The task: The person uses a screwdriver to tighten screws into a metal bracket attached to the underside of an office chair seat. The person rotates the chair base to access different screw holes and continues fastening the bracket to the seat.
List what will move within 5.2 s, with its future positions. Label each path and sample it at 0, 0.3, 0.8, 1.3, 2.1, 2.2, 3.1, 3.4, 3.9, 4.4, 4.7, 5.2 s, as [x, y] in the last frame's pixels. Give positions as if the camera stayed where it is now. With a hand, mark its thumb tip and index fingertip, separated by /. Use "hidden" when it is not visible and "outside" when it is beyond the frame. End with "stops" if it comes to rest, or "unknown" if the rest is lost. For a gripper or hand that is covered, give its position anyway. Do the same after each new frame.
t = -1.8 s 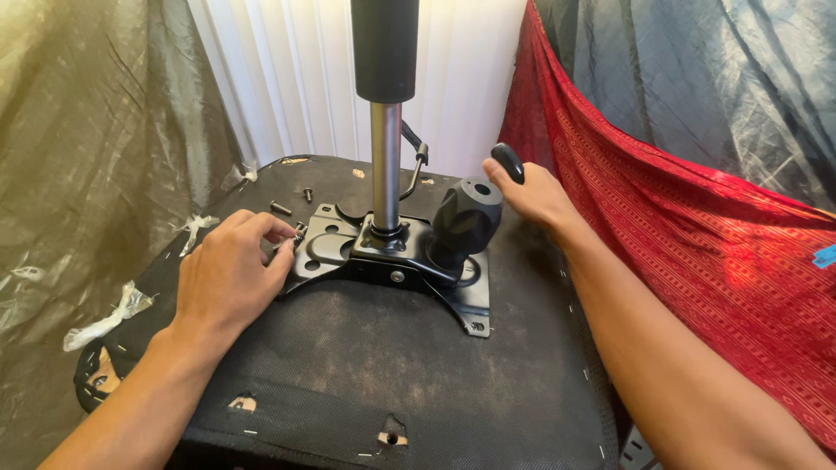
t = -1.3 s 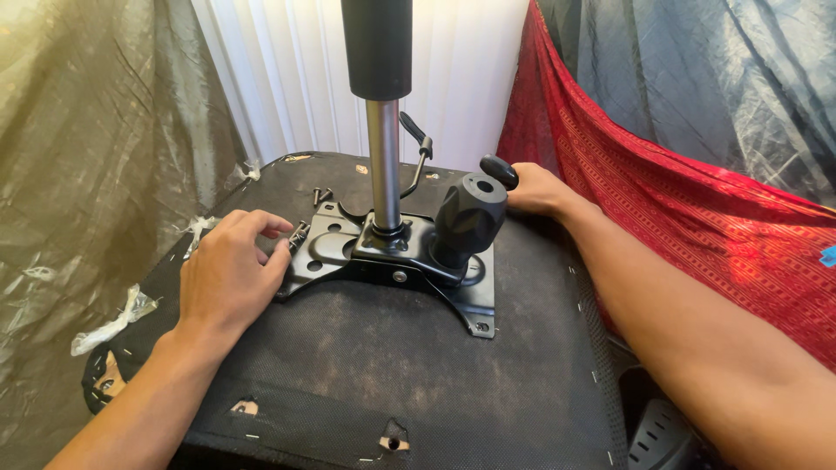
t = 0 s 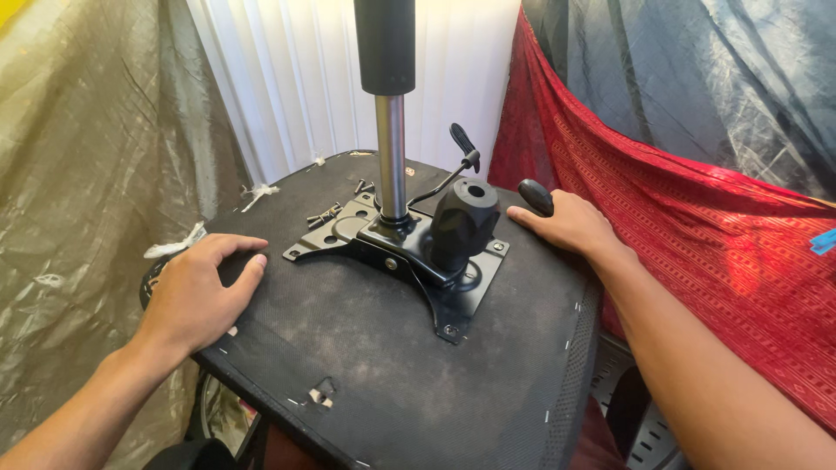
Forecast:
black-handled screwdriver: [538, 200] [544, 217] [543, 223] [515, 204] [520, 221] [519, 212] [515, 160] [497, 172] [550, 163] [533, 176] [521, 173] [508, 177]
office chair seat with metal bracket and cylinder: [385, 285] [386, 281] [389, 284] [387, 285] [394, 286] [394, 288] [401, 277] stops
left hand: [258, 263]/[258, 244] [249, 243]/[255, 227] [250, 250]/[234, 231] [285, 276]/[241, 243] [295, 260]/[278, 239] [321, 270]/[305, 257] [485, 369]/[486, 302] [508, 346]/[493, 280] [499, 334]/[495, 298] [498, 323]/[491, 312] [497, 324]/[490, 313] [486, 314]/[479, 271]
right hand: [512, 213]/[547, 219] [526, 228]/[561, 233] [526, 238]/[566, 246] [495, 223]/[526, 230] [509, 245]/[544, 239] [505, 238]/[545, 233] [506, 123]/[493, 162] [512, 144]/[483, 165] [591, 137]/[535, 149] [549, 147]/[525, 158] [525, 152]/[512, 158] [523, 156]/[497, 168]

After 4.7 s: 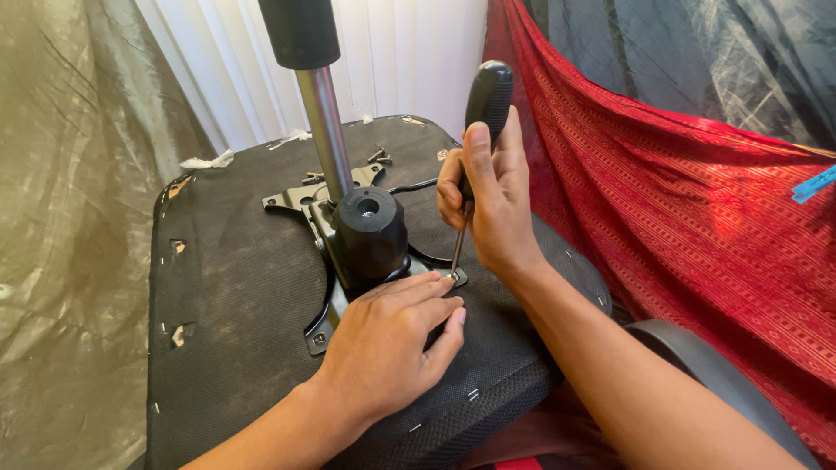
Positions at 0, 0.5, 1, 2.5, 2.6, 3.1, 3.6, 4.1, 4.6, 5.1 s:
black-handled screwdriver: [478, 150] [463, 156] [461, 155] [463, 162] [462, 163] [445, 159] [440, 164] [451, 157] [441, 166] [447, 161]
left hand: [459, 320]/[454, 307] [448, 310]/[440, 262] [449, 257]/[464, 230] [451, 112]/[480, 97] [460, 122]/[475, 104] [442, 107]/[454, 79] [455, 113]/[449, 113] [434, 104]/[464, 66] [449, 125]/[447, 114] [441, 115]/[464, 66]
right hand: [479, 126]/[469, 132] [476, 131]/[452, 146] [491, 123]/[435, 146] [486, 117]/[453, 197] [483, 121]/[432, 186] [479, 122]/[428, 170] [485, 127]/[426, 165] [473, 126]/[433, 172] [474, 129]/[427, 164] [472, 127]/[433, 181]

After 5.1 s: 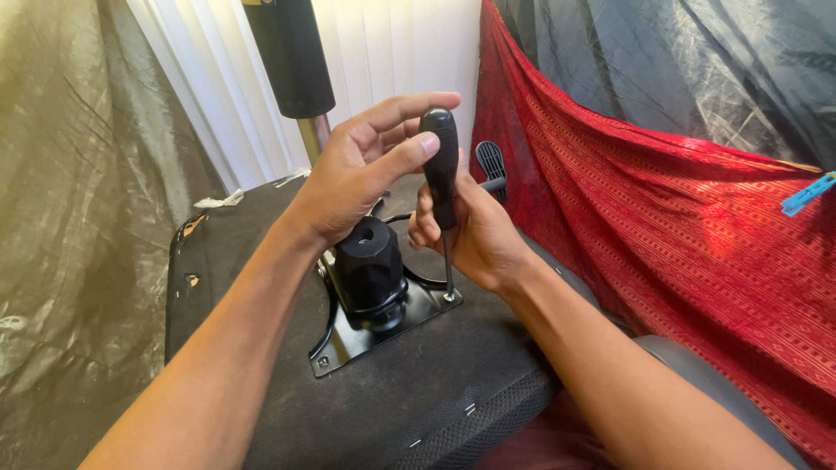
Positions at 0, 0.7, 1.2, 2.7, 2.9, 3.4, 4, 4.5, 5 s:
black-handled screwdriver: [441, 187] [449, 188] [425, 197] [435, 189] stops
left hand: [433, 147]/[453, 101] [432, 142]/[455, 92] [437, 155]/[421, 130] [432, 150]/[441, 115] [428, 143]/[448, 115] [428, 151]/[446, 116] [423, 143]/[452, 100] [423, 138]/[446, 117] [425, 143]/[445, 118]
right hand: [464, 155]/[429, 205] [453, 157]/[440, 220] [445, 169]/[413, 204] [473, 153]/[421, 184] [466, 157]/[422, 191] [474, 155]/[425, 190] [463, 153]/[419, 198] [464, 157]/[426, 202] [475, 154]/[421, 178]

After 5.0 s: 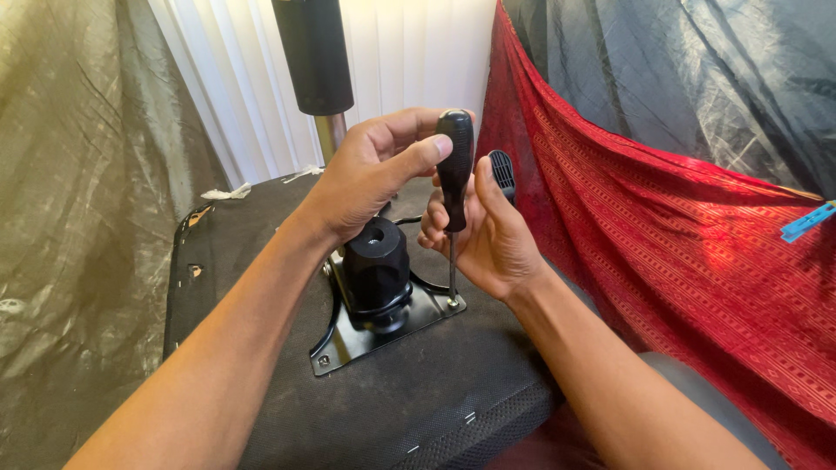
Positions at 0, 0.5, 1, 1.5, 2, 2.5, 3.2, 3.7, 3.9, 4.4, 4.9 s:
left hand: [443, 146]/[463, 123] [449, 145]/[470, 106] [453, 152]/[467, 127] [455, 153]/[457, 127] [444, 138]/[473, 121] [451, 143]/[462, 122] [457, 159]/[452, 121] [437, 142]/[468, 116] [444, 148]/[464, 128] [448, 153]/[457, 128] [449, 156]/[461, 114]
right hand: [491, 160]/[436, 181] [474, 166]/[446, 187] [484, 162]/[435, 195] [484, 165]/[435, 191] [477, 159]/[439, 206] [484, 164]/[440, 204] [476, 174]/[434, 193] [479, 160]/[433, 207] [481, 159]/[430, 197] [478, 162]/[438, 195] [483, 160]/[442, 196]

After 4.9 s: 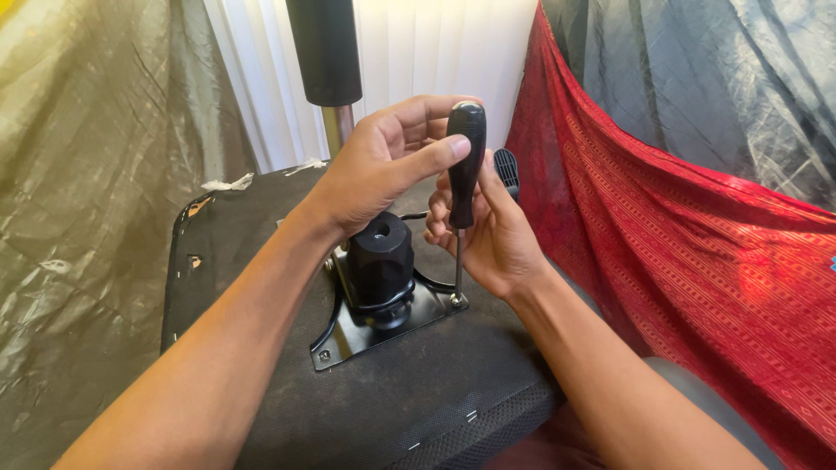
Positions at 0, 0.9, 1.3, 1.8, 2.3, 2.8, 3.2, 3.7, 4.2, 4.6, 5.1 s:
black-handled screwdriver: [462, 184] [456, 183] [458, 181] [464, 178] [454, 179] [456, 176] [474, 179] [456, 181] [455, 182] [449, 172] [447, 167]
left hand: [457, 149]/[473, 107] [457, 136]/[461, 114] [460, 140]/[473, 124] [447, 129]/[472, 103] [455, 137]/[472, 115] [464, 148]/[468, 114] [456, 139]/[474, 102] [468, 152]/[461, 125] [472, 161]/[475, 116] [465, 139]/[460, 122] [454, 132]/[468, 114]
right hand: [493, 155]/[450, 190] [484, 166]/[449, 190] [492, 158]/[440, 181] [480, 153]/[447, 199] [481, 161]/[444, 187] [485, 156]/[438, 180] [492, 154]/[464, 202] [485, 167]/[447, 194] [489, 160]/[436, 196] [474, 171]/[439, 184] [468, 166]/[437, 176]

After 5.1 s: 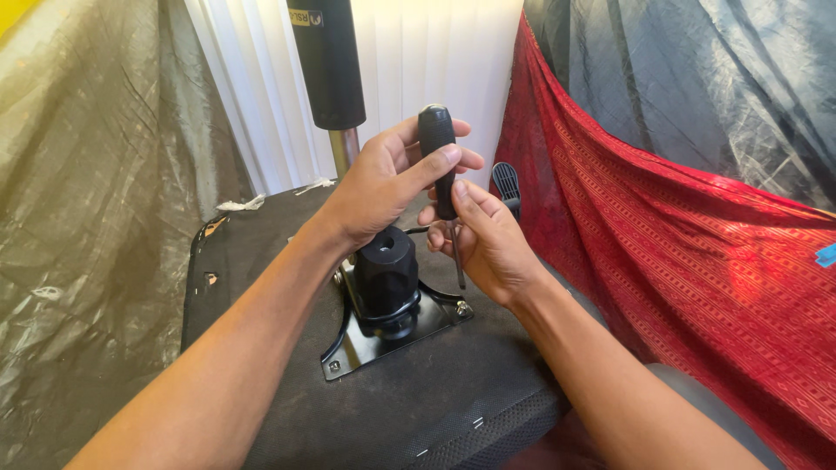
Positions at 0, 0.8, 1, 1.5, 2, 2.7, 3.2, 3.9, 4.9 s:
black-handled screwdriver: [444, 183] [428, 176] stops
left hand: [450, 151]/[463, 132] [438, 141]/[439, 126] [439, 140]/[440, 125] [442, 140]/[445, 124] [443, 141]/[445, 124] [446, 144]/[446, 122] [454, 144]/[453, 120] stops
right hand: [464, 181]/[434, 192] [446, 312]/[489, 321] [459, 318]/[479, 309] [449, 307]/[488, 310] [453, 319]/[461, 310] [451, 304]/[490, 309] [459, 317]/[460, 296] [459, 319]/[483, 310] [457, 320]/[458, 289]

